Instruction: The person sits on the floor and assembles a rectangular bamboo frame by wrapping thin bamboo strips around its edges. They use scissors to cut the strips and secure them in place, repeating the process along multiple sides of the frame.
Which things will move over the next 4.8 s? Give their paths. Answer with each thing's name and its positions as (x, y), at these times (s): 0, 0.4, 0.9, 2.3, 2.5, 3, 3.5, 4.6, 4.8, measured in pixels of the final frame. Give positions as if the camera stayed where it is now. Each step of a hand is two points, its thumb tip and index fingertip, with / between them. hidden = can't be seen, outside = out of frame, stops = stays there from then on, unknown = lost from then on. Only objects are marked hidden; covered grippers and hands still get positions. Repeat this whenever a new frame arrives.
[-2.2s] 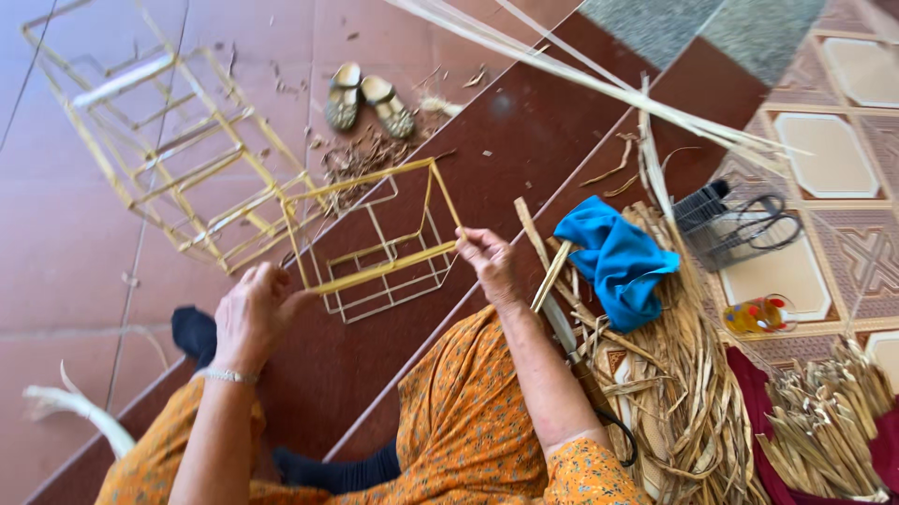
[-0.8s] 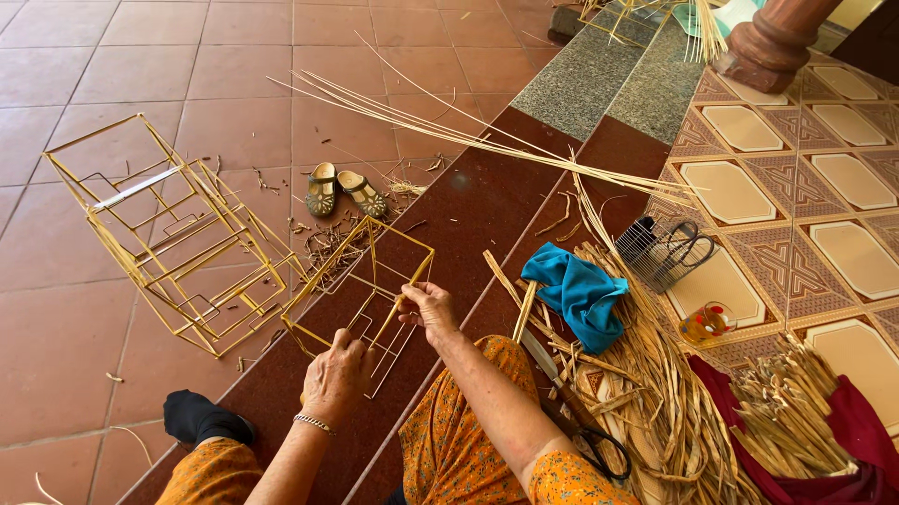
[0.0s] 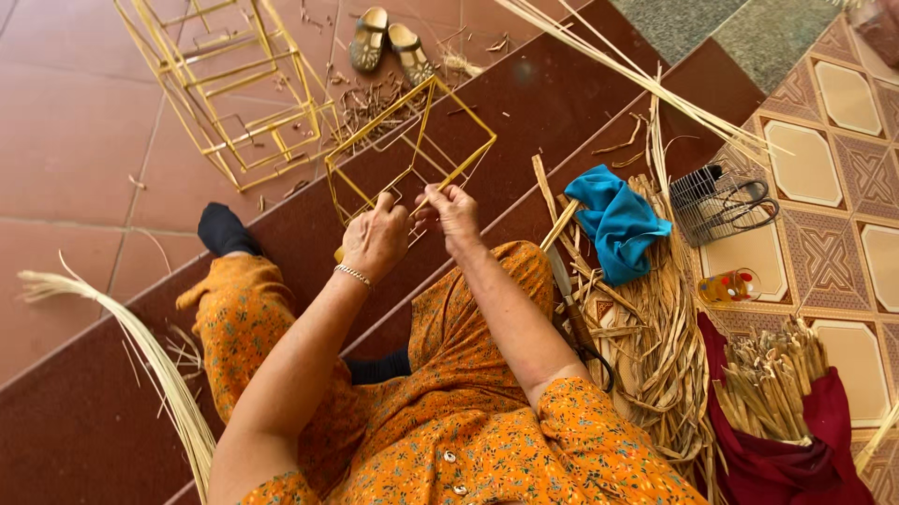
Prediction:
rectangular wire frame with yellow-wrapped edges: (409, 157) (414, 164) (411, 163) (388, 185) (380, 186) (382, 191) (390, 176) (373, 193) (372, 199)
roll of yellow tape: (341, 254) (345, 257) (348, 263) (351, 287) (352, 296) (358, 303) (374, 244) (319, 266) (281, 284)
left hand: (410, 223)/(399, 225) (413, 223)/(400, 229) (415, 232)/(403, 237) (346, 300)/(344, 291) (343, 295)/(346, 291) (355, 296)/(352, 300) (345, 262)/(362, 262) (309, 250)/(308, 264) (279, 267)/(275, 278)
right hand: (429, 188)/(430, 191) (446, 185)/(444, 194) (477, 159)/(477, 176) (390, 245)/(405, 254) (369, 265)/(371, 256) (354, 272)/(367, 269) (434, 179)/(438, 187) (464, 194)/(467, 196) (464, 197)/(466, 197)

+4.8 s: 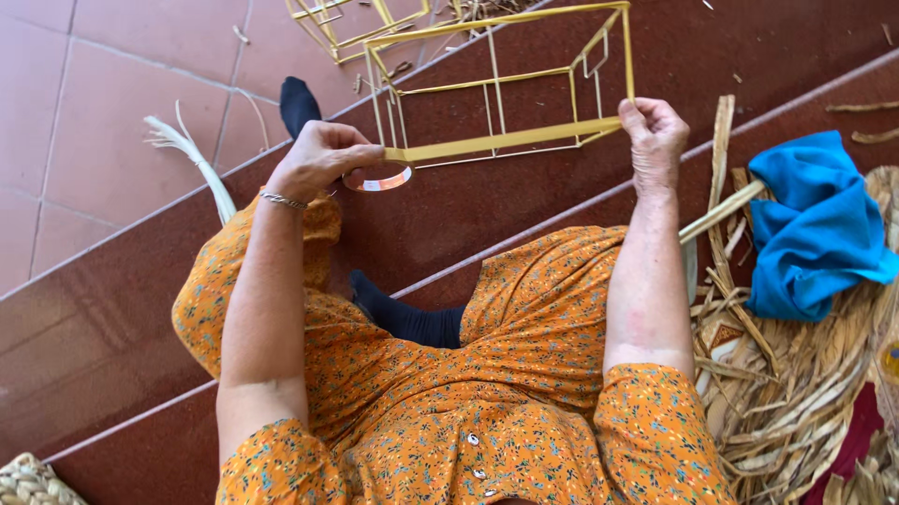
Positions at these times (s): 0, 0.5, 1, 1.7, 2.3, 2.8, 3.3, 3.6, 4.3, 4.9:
rectangular wire frame with yellow-wrapped edges: (501, 84) (498, 91) (505, 81) (530, 105) (526, 100) (522, 104) (522, 100) (524, 99) (518, 103) (531, 86)
roll of yellow tape: (379, 170) (365, 176) (379, 191) (398, 212) (396, 210) (393, 210) (395, 211) (396, 212) (437, 215) (441, 197)
left hand: (379, 151)/(375, 161) (389, 163)/(359, 167) (409, 165)/(404, 164) (459, 212)/(458, 214) (460, 202)/(466, 197) (462, 205)/(455, 200) (462, 202)/(453, 197) (465, 199)/(452, 197) (430, 218)/(428, 218) (430, 192)/(434, 218)
right hand: (624, 104)/(627, 103) (620, 107)/(625, 108) (631, 94)/(653, 105) (628, 102)/(640, 104) (558, 136)/(584, 124) (526, 149)/(555, 136) (503, 165)/(508, 157) (486, 177)/(485, 181) (450, 204)/(453, 194) (454, 166)/(461, 178)

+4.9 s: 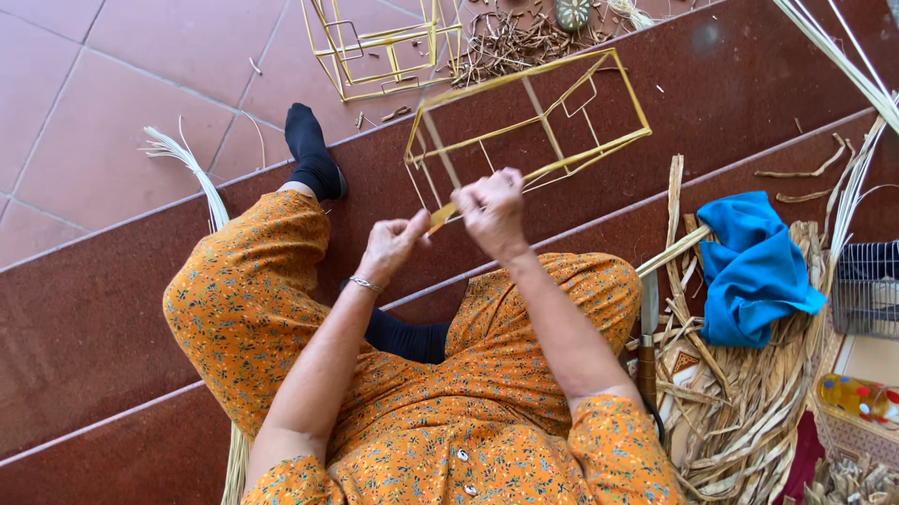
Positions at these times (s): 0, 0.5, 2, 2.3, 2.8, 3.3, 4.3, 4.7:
rectangular wire frame with yellow-wrapped edges: (523, 129) (492, 122) (508, 130) (501, 130) (502, 128) (521, 128) stops
roll of yellow tape: (435, 222) (541, 164) hidden (354, 170) (383, 183) hidden hidden hidden
left hand: (426, 216)/(426, 241) (523, 162)/(536, 159) (418, 169)/(427, 156) (438, 177)/(423, 170) (439, 186)/(438, 185) (500, 212)/(489, 209) stops
right hand: (454, 191)/(459, 202) (593, 144)/(587, 153) (587, 155)/(604, 147) (522, 180)/(530, 169) (599, 139)/(601, 141) (564, 171)/(559, 162) (568, 154)/(566, 160) (571, 146)/(576, 134)

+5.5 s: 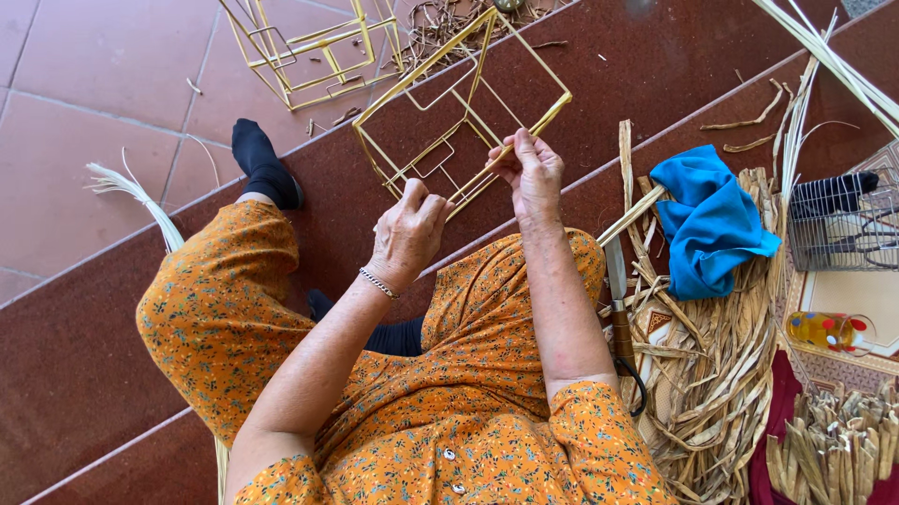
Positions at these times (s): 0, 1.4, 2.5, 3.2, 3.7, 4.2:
rectangular wire frame with yellow-wrapped edges: (461, 115) (474, 112) (448, 130) (455, 133) stops
roll of yellow tape: hidden (440, 223) (512, 169) (421, 205) (340, 238) hidden
left hand: (451, 205)/(437, 210) (418, 217)/(430, 234) (499, 161)/(502, 168) (416, 191)/(411, 206) (363, 221)/(330, 229) (369, 208)/(365, 197)
right hand: (522, 129)/(508, 140) (450, 160)/(460, 171) (572, 138)/(571, 144) (567, 146)/(567, 141) (563, 144)/(566, 139) (569, 143)/(580, 134)

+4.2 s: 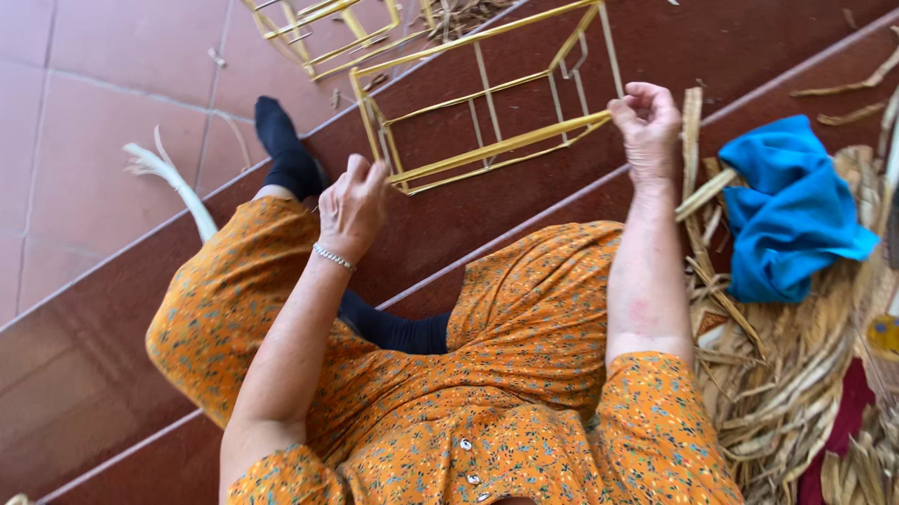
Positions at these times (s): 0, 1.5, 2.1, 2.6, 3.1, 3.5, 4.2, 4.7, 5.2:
rectangular wire frame with yellow-wrapped edges: (486, 95) (475, 87) (477, 89) (479, 84) (490, 84) (495, 79) (489, 86) (478, 72) (470, 68)
roll of yellow tape: hidden (354, 212) (358, 213) (357, 210) (362, 200) (420, 173) (411, 208) stops
large black-handled scissors: hidden (679, 361) (679, 361) (679, 361) (679, 361) (679, 361) (663, 361) (449, 288) (404, 238)
left hand: (388, 181)/(384, 170) (415, 199)/(417, 188) (421, 192)/(423, 190) (428, 191)/(417, 191) (427, 183)/(422, 185) (442, 175)/(431, 143) (421, 177)/(415, 179) stops
right hand: (614, 102)/(628, 91) (611, 50)/(590, 59) (496, 128)/(509, 127) (443, 169)/(456, 153) (480, 191)/(484, 179) (658, 305)/(666, 301) (669, 367)/(686, 351) (536, 290)/(510, 276) (467, 231)/(477, 252)

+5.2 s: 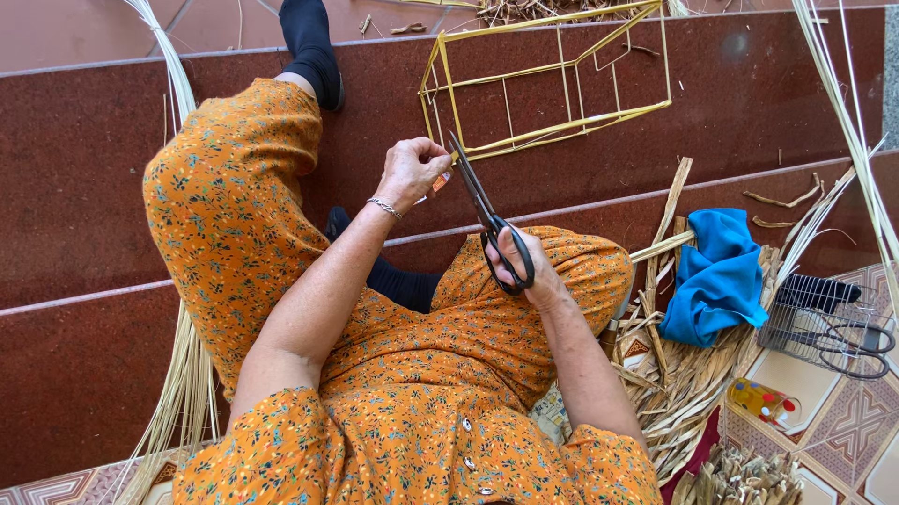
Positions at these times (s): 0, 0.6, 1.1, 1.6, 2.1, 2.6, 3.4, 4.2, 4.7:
rectangular wire frame with yellow-wrapped edges: (545, 79) (557, 83) (557, 83) (501, 59) (479, 55) (450, 45) (492, 78) stops
roll of yellow tape: (435, 180) (430, 184) (462, 180) (373, 99) (399, 153) (423, 172) (468, 210) (464, 210) (477, 201)
large black-handled scissors: (490, 224) (556, 273) (625, 374) (615, 354) stops
left hand: (450, 158)/(446, 162) (439, 167)/(438, 170) (476, 158)/(472, 162) (391, 55)/(384, 57) (409, 123)/(407, 126) (383, 26)/(377, 28) (465, 205)/(472, 199) (477, 227)/(477, 209) (486, 199)/(485, 193)
right hand: (507, 232)/(494, 253) (544, 288)/(549, 257) (600, 372)/(624, 366) (633, 319)/(646, 314) (588, 90)/(622, 53) (478, 169)/(467, 182) (484, 213)/(483, 199) (498, 208)/(501, 216) (518, 173)/(523, 178)

